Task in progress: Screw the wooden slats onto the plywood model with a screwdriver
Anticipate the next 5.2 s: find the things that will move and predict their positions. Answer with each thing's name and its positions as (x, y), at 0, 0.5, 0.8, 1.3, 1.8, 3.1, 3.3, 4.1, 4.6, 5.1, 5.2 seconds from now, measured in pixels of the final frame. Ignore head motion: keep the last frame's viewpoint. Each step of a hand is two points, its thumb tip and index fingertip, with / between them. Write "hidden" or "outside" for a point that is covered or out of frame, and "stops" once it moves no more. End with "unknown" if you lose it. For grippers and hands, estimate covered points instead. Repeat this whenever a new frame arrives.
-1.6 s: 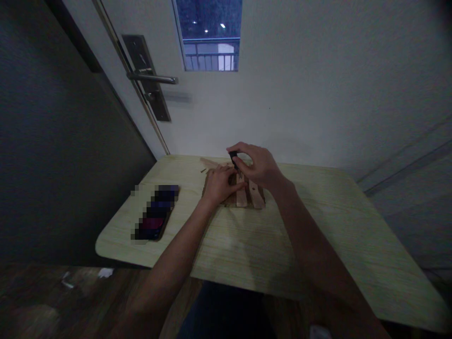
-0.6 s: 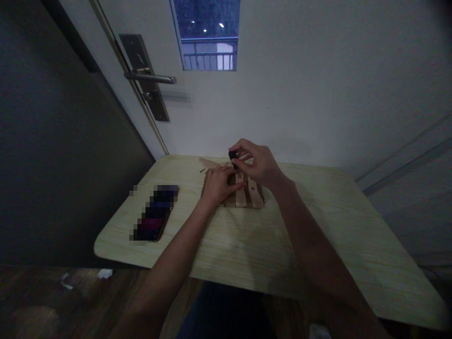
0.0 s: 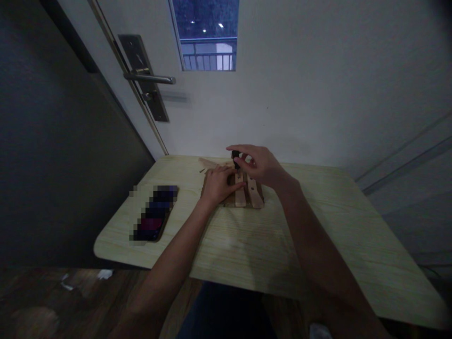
right hand: (236, 159)/(226, 150) (230, 160)/(229, 155) (236, 159)/(225, 150) (229, 161)/(236, 158) (241, 154)/(229, 148) (233, 163)/(236, 159) (231, 160)/(235, 157) (231, 164)/(240, 161) (236, 161)/(228, 156) (236, 157)/(225, 155) (233, 160)/(228, 157)

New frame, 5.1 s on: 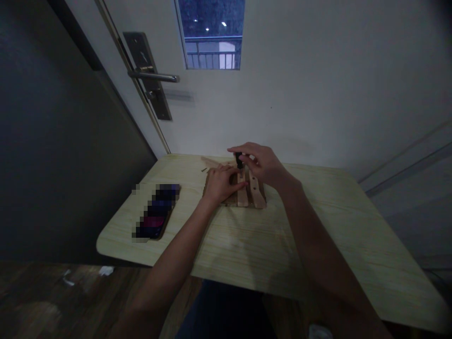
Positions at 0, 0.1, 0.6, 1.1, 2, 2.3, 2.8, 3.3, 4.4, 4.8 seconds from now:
right hand: (239, 156)/(228, 155) (236, 159)/(231, 156) (237, 157)/(236, 153) (234, 160)/(238, 157) (235, 161)/(234, 158) (233, 162)/(238, 155) (236, 157)/(235, 159) (237, 158)/(236, 154) (232, 163)/(238, 155) (237, 159)/(233, 158)

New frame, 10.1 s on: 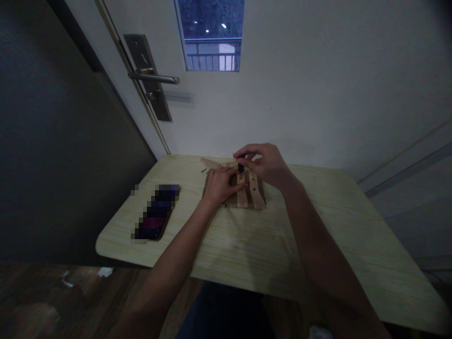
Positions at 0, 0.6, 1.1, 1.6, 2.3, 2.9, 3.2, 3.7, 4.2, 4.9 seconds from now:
right hand: (238, 160)/(234, 159) (233, 159)/(242, 159) (238, 162)/(235, 159) (233, 160)/(237, 158) (230, 164)/(233, 162) (240, 164)/(232, 159) (233, 165)/(237, 161) (235, 162)/(246, 159) (231, 164)/(242, 161) (233, 167)/(237, 169)

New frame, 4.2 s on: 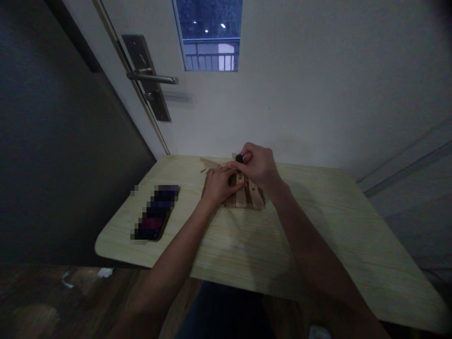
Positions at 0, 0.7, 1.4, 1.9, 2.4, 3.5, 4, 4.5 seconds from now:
right hand: (229, 164)/(241, 161) (232, 167)/(236, 169) (230, 164)/(246, 164) (232, 161)/(236, 166) (236, 157)/(239, 163) (235, 157)/(235, 161) (229, 161)/(244, 162) (234, 160)/(236, 162)

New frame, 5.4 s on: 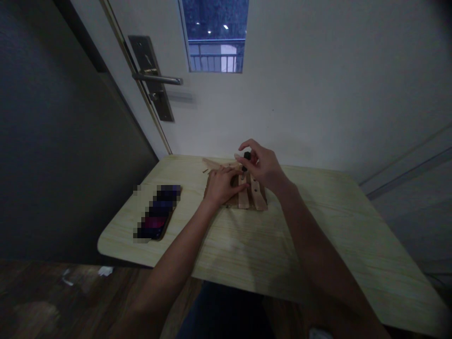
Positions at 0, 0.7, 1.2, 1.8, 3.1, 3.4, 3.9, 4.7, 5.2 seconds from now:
right hand: (237, 160)/(241, 157) (231, 163)/(250, 163) (236, 161)/(237, 163) (237, 160)/(248, 159) (242, 158)/(235, 158) (243, 161)/(238, 159) (237, 160)/(240, 156) (236, 162)/(247, 162) (244, 160)/(235, 158)

